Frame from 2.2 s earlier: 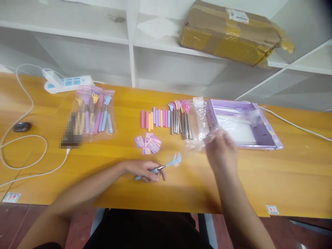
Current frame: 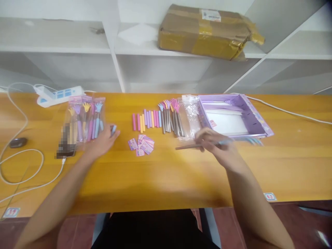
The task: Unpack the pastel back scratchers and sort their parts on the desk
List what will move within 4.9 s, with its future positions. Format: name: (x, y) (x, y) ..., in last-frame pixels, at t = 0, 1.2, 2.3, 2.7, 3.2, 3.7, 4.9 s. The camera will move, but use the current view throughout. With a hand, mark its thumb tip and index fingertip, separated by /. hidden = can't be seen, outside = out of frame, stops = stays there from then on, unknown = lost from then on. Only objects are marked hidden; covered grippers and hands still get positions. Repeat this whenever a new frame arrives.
blue back scratcher with metal shaft: (220, 143) (170, 123) stops
blue handle grip: (114, 129) (132, 121) stops
blue back scratcher with metal shaft: (98, 115) hidden (156, 180) (152, 182) (140, 192) (133, 185) (153, 170)
blue handle grip: (97, 128) hidden (128, 173) (127, 192) (115, 202) (112, 203) (140, 177)
clear plastic sleeve: (98, 121) hidden (150, 178) (152, 182) (141, 190) (131, 190) hidden
pink paper label: hidden hidden (176, 181) (172, 170) (182, 160) (147, 144) (147, 144)
right hand: (206, 147)/(210, 159) (191, 148)/(196, 155) (177, 182)/(176, 177) (181, 170)/(179, 166) (184, 154)/(184, 160) (153, 177)/(153, 179) unknown

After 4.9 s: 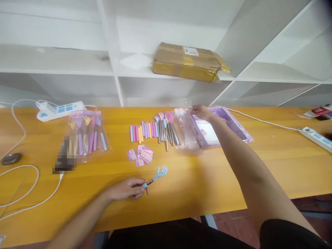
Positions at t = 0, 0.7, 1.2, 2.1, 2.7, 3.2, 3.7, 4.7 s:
blue back scratcher with metal shaft: (155, 178) (190, 196) (185, 195) (175, 128) hidden hidden hidden hidden
blue handle grip: (142, 187) (153, 191) (161, 194) (130, 134) stops
pink back scratcher with metal shaft: hidden hidden hidden hidden hidden hidden (128, 149) (149, 190)
pink handle grip: (91, 142) (91, 142) (91, 142) (91, 142) hidden hidden (109, 176) (126, 209)
clear plastic sleeve: hidden hidden hidden hidden hidden hidden (122, 158) (147, 192)
pink paper label: hidden hidden hidden hidden hidden hidden (141, 128) (170, 173)
left hand: (145, 189)/(147, 195) (162, 187)/(160, 193) (159, 194)/(152, 195) (129, 137)/(125, 132) (106, 140)/(97, 133) (97, 132)/(90, 125) (127, 153)/(127, 148) (162, 191)/(162, 177)

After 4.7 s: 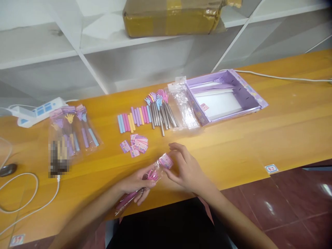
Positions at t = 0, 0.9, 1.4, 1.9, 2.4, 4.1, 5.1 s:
pink back scratcher with metal shaft: (146, 181) (142, 185) (147, 181) (155, 174) (154, 172) (216, 114) (167, 112)
pink handle grip: (127, 200) (122, 202) (130, 195) (141, 187) (141, 187) (99, 131) (111, 130)
clear plastic sleeve: (142, 185) (144, 184) (164, 165) (226, 121) (192, 106) (180, 106) (180, 106)
pink paper label: (166, 161) (175, 139) (140, 146) stops
blue back scratcher with blue grip: (89, 129) (89, 129) (89, 129) (89, 129) (89, 129) hidden (90, 137)
clear plastic sleeve: (89, 129) (89, 129) (89, 129) (89, 129) (89, 129) hidden (90, 137)
left hand: (157, 182)/(160, 164) (155, 190)/(163, 179) (150, 189)/(162, 185) (151, 183)/(157, 190) (146, 173)/(157, 186) (105, 131)/(96, 124) (94, 135)/(83, 133)
right hand: (167, 164)/(167, 155) (171, 134)/(174, 140) (185, 147)/(186, 155) (191, 127)/(196, 129) (183, 94)/(187, 88) (203, 116)/(224, 129) (171, 133)/(176, 137)

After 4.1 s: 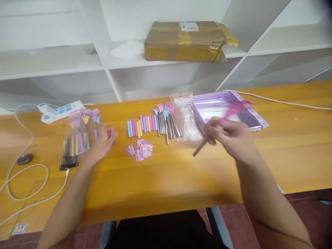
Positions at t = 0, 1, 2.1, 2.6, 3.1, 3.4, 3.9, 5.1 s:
pink back scratcher with metal shaft: (218, 127) (174, 122) stops
pink handle grip: (113, 131) (122, 133) stops
purple back scratcher with metal shaft: hidden hidden hidden (147, 180) (146, 176) (147, 174) (147, 180) (163, 169)
purple handle grip: hidden hidden hidden (128, 194) (125, 191) (124, 191) (124, 190) (149, 177)
clear plastic sleeve: hidden hidden (97, 135) (141, 185) (140, 180) (140, 179) (141, 182) (176, 144)
pink paper label: hidden hidden (93, 106) (163, 166) (164, 163) (163, 162) (178, 142) (146, 150)
blue back scratcher with blue grip: hidden (102, 137) (115, 131) stops
clear plastic sleeve: hidden (102, 137) (115, 130) stops
left hand: (117, 132)/(110, 125) (105, 135)/(96, 133) (100, 138)/(100, 136) (160, 179)/(158, 175) (160, 175)/(163, 163) (159, 173)/(164, 164) (158, 182)/(164, 177) (155, 187)/(160, 188)
right hand: (206, 126)/(224, 140) (177, 141)/(180, 145) (183, 154)/(186, 159) (159, 169)/(159, 162) (170, 163)/(165, 155) (170, 166)/(165, 159) (176, 137)/(177, 144) (180, 146)/(179, 147)

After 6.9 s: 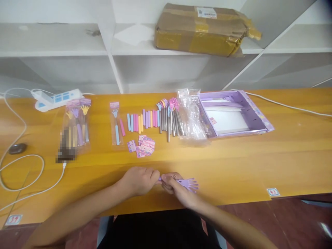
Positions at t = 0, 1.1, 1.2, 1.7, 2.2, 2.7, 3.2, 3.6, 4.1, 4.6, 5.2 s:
purple back scratcher with metal shaft: (179, 183) (182, 182) (183, 182) (242, 167) (178, 116) (176, 119) stops
purple handle grip: (158, 179) (159, 180) (157, 181) (113, 148) (120, 134) (125, 123) stops
blue back scratcher with blue grip: (116, 126) (116, 126) (116, 126) (116, 126) (116, 126) (114, 128) (105, 136) (145, 182) (140, 180) (138, 180) (132, 184)
clear plastic sleeve: (116, 125) (116, 125) (116, 125) (116, 125) (116, 125) (113, 126) (105, 135) (149, 180) (145, 176) (144, 176) (135, 183)
pink paper label: (114, 105) (114, 105) (114, 105) (114, 105) (114, 105) (114, 106) (111, 112) (170, 166) (165, 162) (166, 162) (174, 154)
left hand: (161, 182)/(152, 180) (157, 181)/(150, 181) (157, 183)/(149, 182) (117, 151)/(116, 157) (125, 124)/(127, 119) (114, 129)/(108, 124) (107, 142)/(111, 137) (156, 194)/(161, 180) (161, 171)/(164, 165) (160, 172)/(165, 164) (159, 179)/(163, 175)
right hand: (162, 174)/(173, 188) (164, 175)/(173, 188) (164, 176)/(174, 189) (215, 152)/(227, 170) (176, 114)/(180, 115) (179, 122)/(180, 125) (200, 153)/(200, 151) (166, 168)/(170, 172) (175, 159)/(171, 158) (177, 159)/(174, 158) (175, 145)/(175, 152)

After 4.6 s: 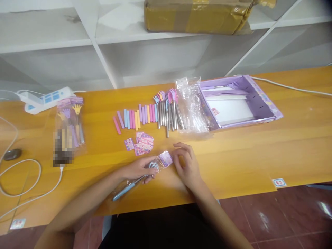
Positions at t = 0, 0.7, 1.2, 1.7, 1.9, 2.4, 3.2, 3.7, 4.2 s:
blue back scratcher with blue grip: (135, 183) (127, 188) (136, 181) (158, 172) (153, 172) (151, 171) (151, 167) stops
clear plastic sleeve: (141, 178) (131, 186) (146, 174) (221, 139) (195, 141) (201, 97) (190, 111) (190, 113) (187, 107)
pink paper label: (165, 159) (172, 152) (143, 144) stops
left hand: (159, 170)/(164, 161) (158, 178)/(163, 172) (155, 180)/(161, 175) (154, 183)/(160, 185) (155, 183)/(160, 187) (154, 182)/(157, 183) (155, 179)/(156, 180) (155, 179)/(157, 179) (156, 169)/(155, 178)
right hand: (176, 156)/(173, 155) (172, 143)/(173, 150) (177, 156)/(178, 160) (214, 135)/(210, 140) (187, 148)/(184, 148) (202, 89)/(204, 81) (182, 103)/(182, 95) (179, 100)/(176, 94) (182, 136)/(180, 134)

